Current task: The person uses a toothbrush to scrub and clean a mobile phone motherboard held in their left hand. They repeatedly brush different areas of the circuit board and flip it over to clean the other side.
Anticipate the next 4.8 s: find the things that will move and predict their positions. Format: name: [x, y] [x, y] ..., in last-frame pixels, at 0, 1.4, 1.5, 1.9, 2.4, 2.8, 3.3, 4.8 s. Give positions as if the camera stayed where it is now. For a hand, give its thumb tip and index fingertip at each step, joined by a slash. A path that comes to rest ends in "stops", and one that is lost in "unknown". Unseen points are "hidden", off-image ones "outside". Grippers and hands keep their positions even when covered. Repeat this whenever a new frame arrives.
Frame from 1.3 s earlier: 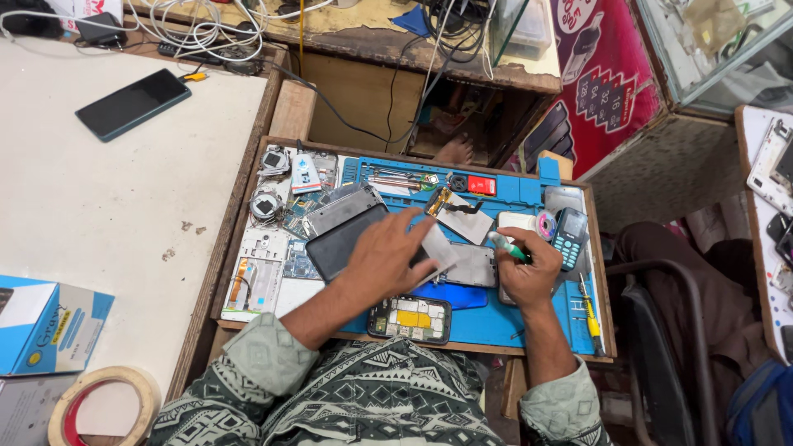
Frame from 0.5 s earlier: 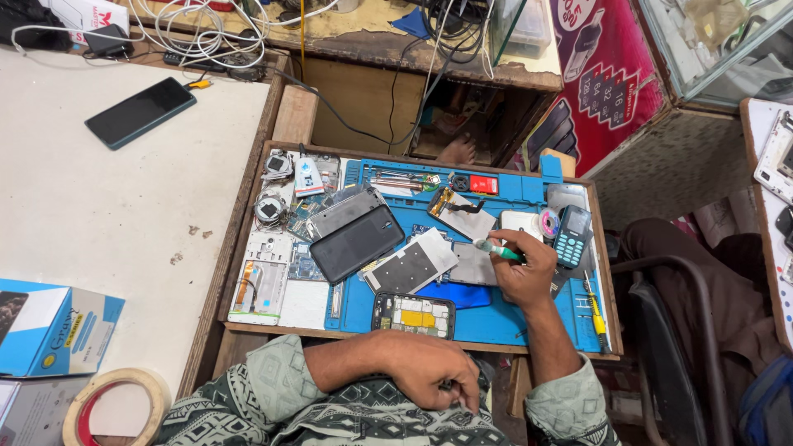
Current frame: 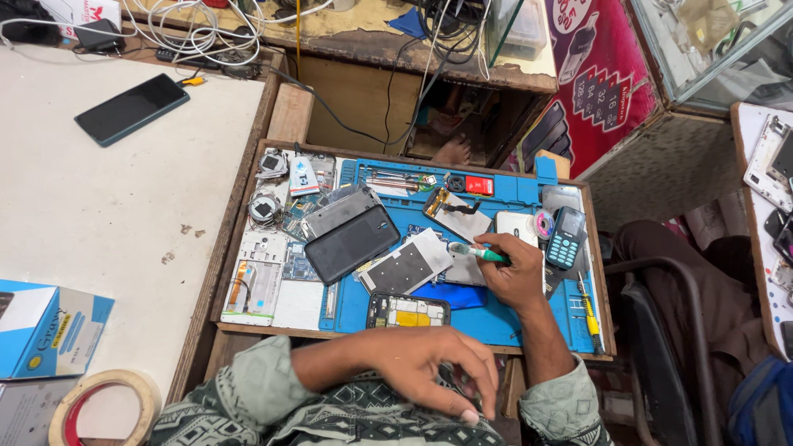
left hand: [468, 427]/[478, 424] [508, 262]/[500, 250] [507, 261]/[500, 247] [488, 282]/[494, 247] [564, 350]/[566, 329] [386, 178]/[392, 168] [343, 144]/[342, 130] [469, 410]/[479, 411]
right hand: [480, 250]/[479, 239] [492, 258]/[488, 243] [490, 258]/[487, 243] [488, 259]/[483, 244] [494, 261]/[487, 246] [488, 255]/[482, 238] [486, 254]/[478, 239] [476, 260]/[475, 243]

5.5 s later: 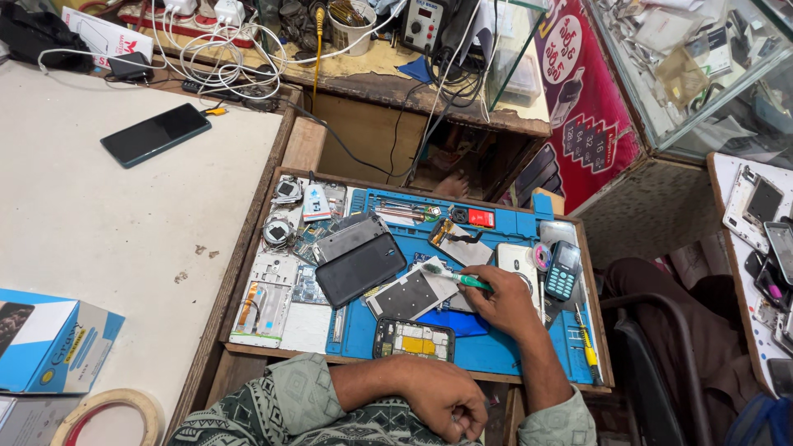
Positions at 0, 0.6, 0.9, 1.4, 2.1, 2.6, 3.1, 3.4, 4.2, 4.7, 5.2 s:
green and white toothbrush: [460, 278] [460, 274] [461, 274] [459, 274] [458, 272] [458, 274] [452, 272] [451, 272] [475, 267] [453, 274] [469, 268]
grey and black phone display panel: [413, 292] [413, 292] [413, 292] [413, 292] [422, 290] [425, 291] [423, 289] [423, 288] [423, 283] [425, 283] [429, 280]
left hand: [453, 438]/[467, 441] [457, 434]/[466, 438] [458, 443]/[465, 439] [454, 435]/[467, 437] [428, 294]/[428, 273] [432, 314]/[429, 272] [429, 310]/[427, 266] [430, 314]/[422, 272] [431, 308]/[419, 270] [435, 307]/[423, 265] [438, 312]/[427, 245]
right hand: [464, 288]/[464, 271] [460, 290]/[464, 272] [460, 290]/[464, 271] [458, 291]/[463, 272] [462, 285]/[462, 259] [457, 288]/[458, 267] [453, 294]/[455, 268] [454, 294]/[455, 268] [464, 279]/[467, 261] [452, 295]/[448, 265] [459, 283]/[460, 268]

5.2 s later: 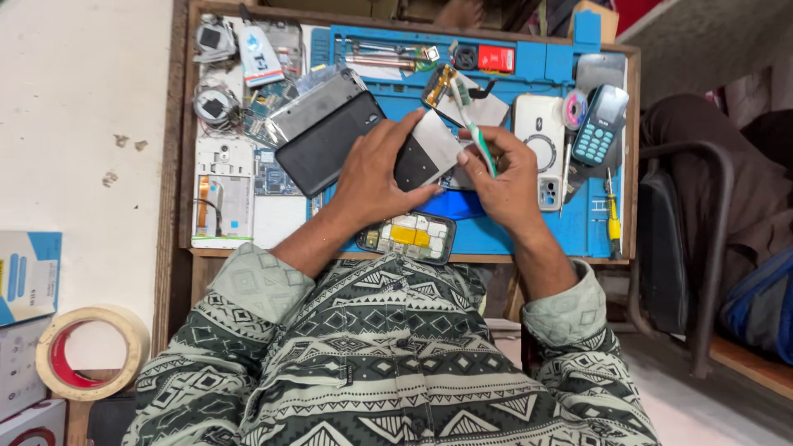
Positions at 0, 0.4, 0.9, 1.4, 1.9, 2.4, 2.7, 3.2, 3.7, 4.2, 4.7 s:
green and white toothbrush: [477, 134] [503, 125] [463, 141] [433, 196] [513, 157] [505, 169] [521, 193] [468, 229] [449, 235] [493, 147] [473, 125]
blue phone motherboard: hidden [429, 156] [429, 156] [438, 156] [468, 149] [463, 159] [466, 162] [428, 167] [413, 170] [401, 144] [398, 143]
grey and black phone display panel: [425, 152] [383, 119] [359, 116] [358, 117] [366, 122] [357, 129] [357, 130] [346, 121] stops
left hand: [436, 193]/[420, 107] [409, 147]/[366, 82] [361, 122]/[337, 73] [355, 119]/[341, 81] [386, 124]/[366, 83] [390, 142]/[315, 77] [409, 157]/[373, 89] [403, 151]/[405, 111] [385, 132]/[430, 108] [373, 107]/[416, 84] [372, 103]/[419, 85]
right hand: [462, 154]/[465, 134] [489, 144]/[494, 127] [470, 158]/[470, 133] [445, 199]/[443, 159] [497, 147]/[500, 139] [496, 165]/[495, 149] [499, 168]/[502, 158] [449, 191]/[454, 171] [417, 218]/[426, 189] [466, 166]/[473, 129] [472, 158]/[476, 130]

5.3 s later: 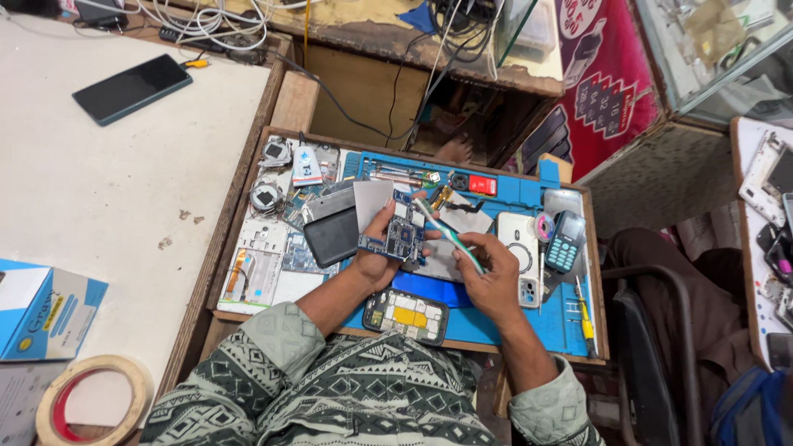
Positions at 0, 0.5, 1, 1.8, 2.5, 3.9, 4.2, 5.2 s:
green and white toothbrush: [451, 237] [447, 229] [444, 235] [430, 240] [435, 235] [440, 232] [447, 237] [446, 241]
left hand: [388, 199]/[424, 193] [389, 202]/[422, 200] [398, 207]/[428, 197] [391, 202]/[427, 192] [379, 198]/[417, 186] [389, 198]/[435, 209] [394, 197]/[438, 206] [399, 198]/[442, 207]
right hand: [457, 252]/[460, 236] [455, 253]/[455, 228] [448, 258]/[448, 230] [442, 259]/[440, 231] [443, 257]/[441, 233] [453, 257]/[450, 235] stops

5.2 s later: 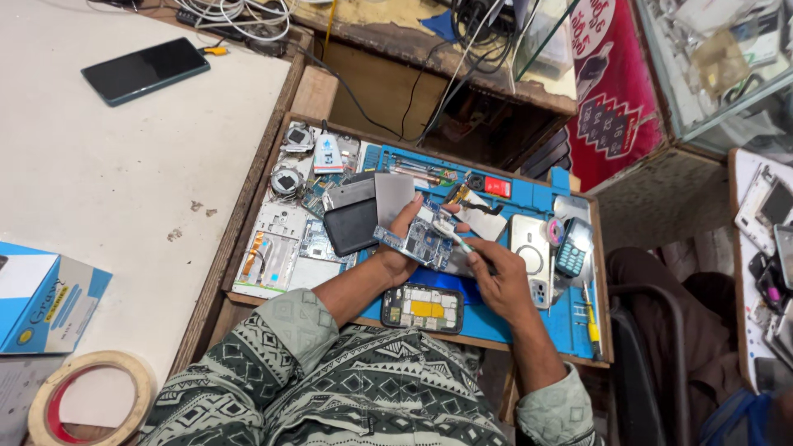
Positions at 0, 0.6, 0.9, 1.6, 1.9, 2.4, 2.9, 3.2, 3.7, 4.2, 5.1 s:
green and white toothbrush: [461, 242] [464, 243] [473, 244] [478, 266] [466, 272] [466, 275] [466, 277] [468, 278] [468, 277] [467, 272] [470, 267]
blue phone motherboard: [428, 238] [433, 243] [432, 240] [435, 248] [438, 249] [438, 250] [437, 252] [438, 256] [441, 253] [438, 251] [434, 254]
left hand: [418, 195]/[459, 208] [428, 200]/[466, 212] [422, 197]/[464, 207] [435, 204]/[467, 221] [443, 209]/[469, 224] [439, 210]/[465, 221] [441, 212]/[464, 225] [442, 214]/[465, 227] [445, 213]/[468, 228] [436, 208]/[465, 222] [438, 210]/[465, 226]
right hand: [471, 253]/[467, 242] [471, 252]/[468, 242] [480, 247]/[481, 245] [471, 260]/[482, 271] [455, 269]/[462, 265] [456, 270]/[460, 266] [456, 273]/[458, 266] [453, 279]/[457, 266] [454, 279]/[459, 269] [456, 270]/[462, 267] [458, 266]/[468, 264]

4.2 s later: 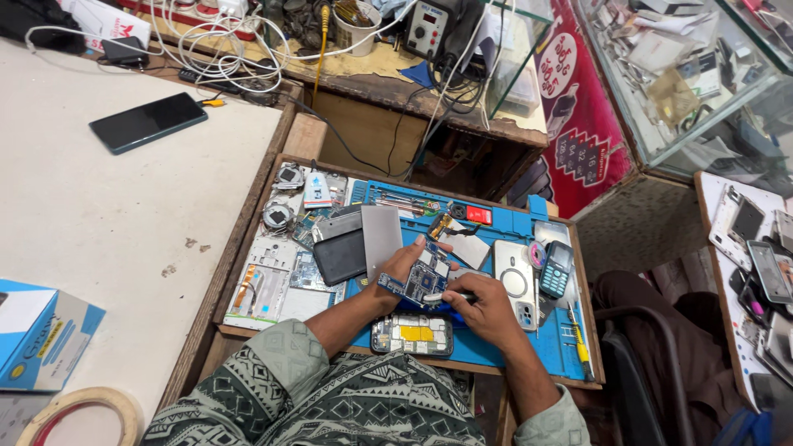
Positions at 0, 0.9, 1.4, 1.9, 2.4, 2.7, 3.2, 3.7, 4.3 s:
green and white toothbrush: [454, 296] [457, 291] [455, 291] [462, 280] stops
blue phone motherboard: [425, 276] [420, 279] [422, 277] [420, 282] [421, 287] [425, 291] stops
left hand: [419, 235]/[449, 248] [422, 237]/[450, 251] [423, 237]/[449, 252] [426, 239]/[450, 255] [431, 246]/[451, 258] [436, 253]/[451, 259] [440, 264]/[453, 256] [444, 271]/[451, 251] [444, 273]/[452, 253]
right hand: [443, 294]/[449, 291] [445, 291]/[455, 288] [443, 293]/[451, 289] [451, 278]/[460, 279] [449, 282]/[456, 283] [451, 278]/[457, 279] [450, 279]/[456, 275] [449, 281]/[457, 277] [448, 282]/[456, 268]

